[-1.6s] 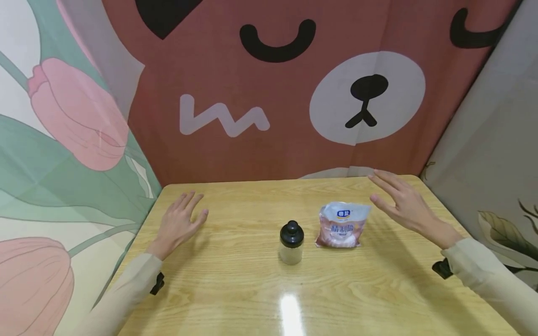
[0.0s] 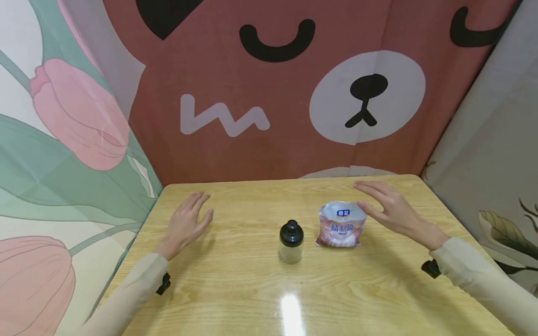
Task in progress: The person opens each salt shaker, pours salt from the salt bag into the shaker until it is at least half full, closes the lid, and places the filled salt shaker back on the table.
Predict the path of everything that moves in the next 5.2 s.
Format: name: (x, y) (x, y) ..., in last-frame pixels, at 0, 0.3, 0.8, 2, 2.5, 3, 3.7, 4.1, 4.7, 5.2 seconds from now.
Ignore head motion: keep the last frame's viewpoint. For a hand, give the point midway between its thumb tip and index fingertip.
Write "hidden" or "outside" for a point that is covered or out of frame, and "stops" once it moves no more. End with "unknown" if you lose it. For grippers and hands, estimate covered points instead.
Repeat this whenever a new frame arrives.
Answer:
left hand: (212, 203) (212, 203) (215, 204) (216, 203) (221, 204) (224, 205) (225, 206) (225, 206) (228, 206) (234, 208)
right hand: (361, 196) (359, 197) (356, 202) (349, 208) (342, 212) (337, 214) (330, 214) (326, 215) (319, 216) (318, 218)

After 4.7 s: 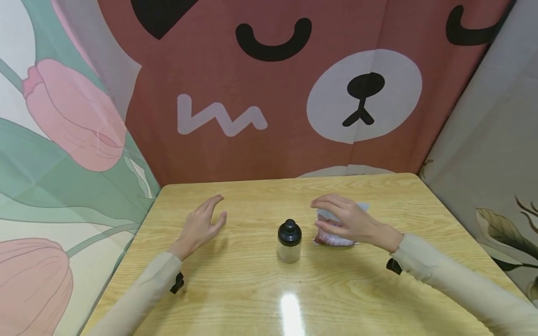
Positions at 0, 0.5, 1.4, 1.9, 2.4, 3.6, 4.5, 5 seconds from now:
left hand: (226, 206) (232, 208) (236, 210) (239, 211) (244, 211) (252, 215) (259, 218) (264, 224)
right hand: (316, 215) (315, 217) (305, 221) (303, 223) (300, 224) (293, 226) stops

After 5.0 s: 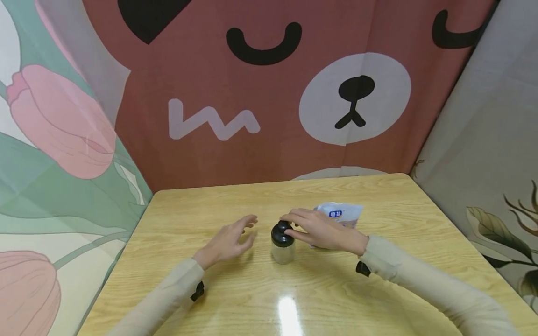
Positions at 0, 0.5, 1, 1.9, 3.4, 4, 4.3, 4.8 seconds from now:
left hand: (258, 228) (265, 234) (271, 237) (284, 238) stops

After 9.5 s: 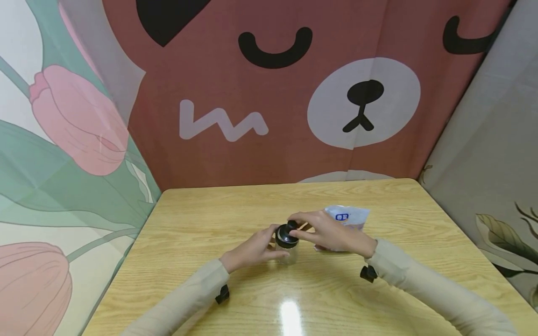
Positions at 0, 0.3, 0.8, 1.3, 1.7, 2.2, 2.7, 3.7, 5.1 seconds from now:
black shaker lid with knob: (289, 232) (289, 232) (290, 233) (290, 235) (292, 236) (292, 237) (292, 237) (295, 240) (298, 249)
right hand: (290, 229) (291, 230) (291, 230) (291, 232) (293, 234) (293, 235) (293, 235) (295, 237) (300, 248)

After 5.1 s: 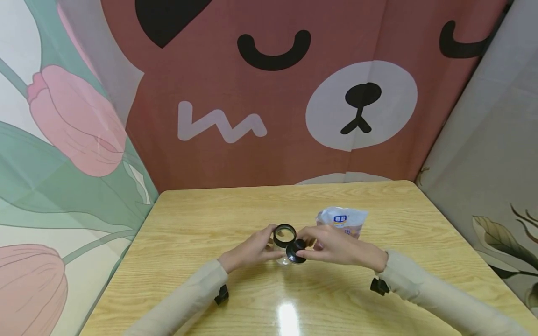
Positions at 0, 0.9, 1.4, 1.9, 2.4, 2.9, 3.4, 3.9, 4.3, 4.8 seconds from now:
black shaker lid with knob: (297, 250) (299, 257) (299, 259) (300, 261) (303, 264) (305, 267) (304, 268) (305, 271) (306, 274) (306, 276)
right hand: (298, 249) (302, 257) (301, 259) (302, 261) (305, 264) (306, 267) (306, 268) (306, 270) (308, 274) (308, 276)

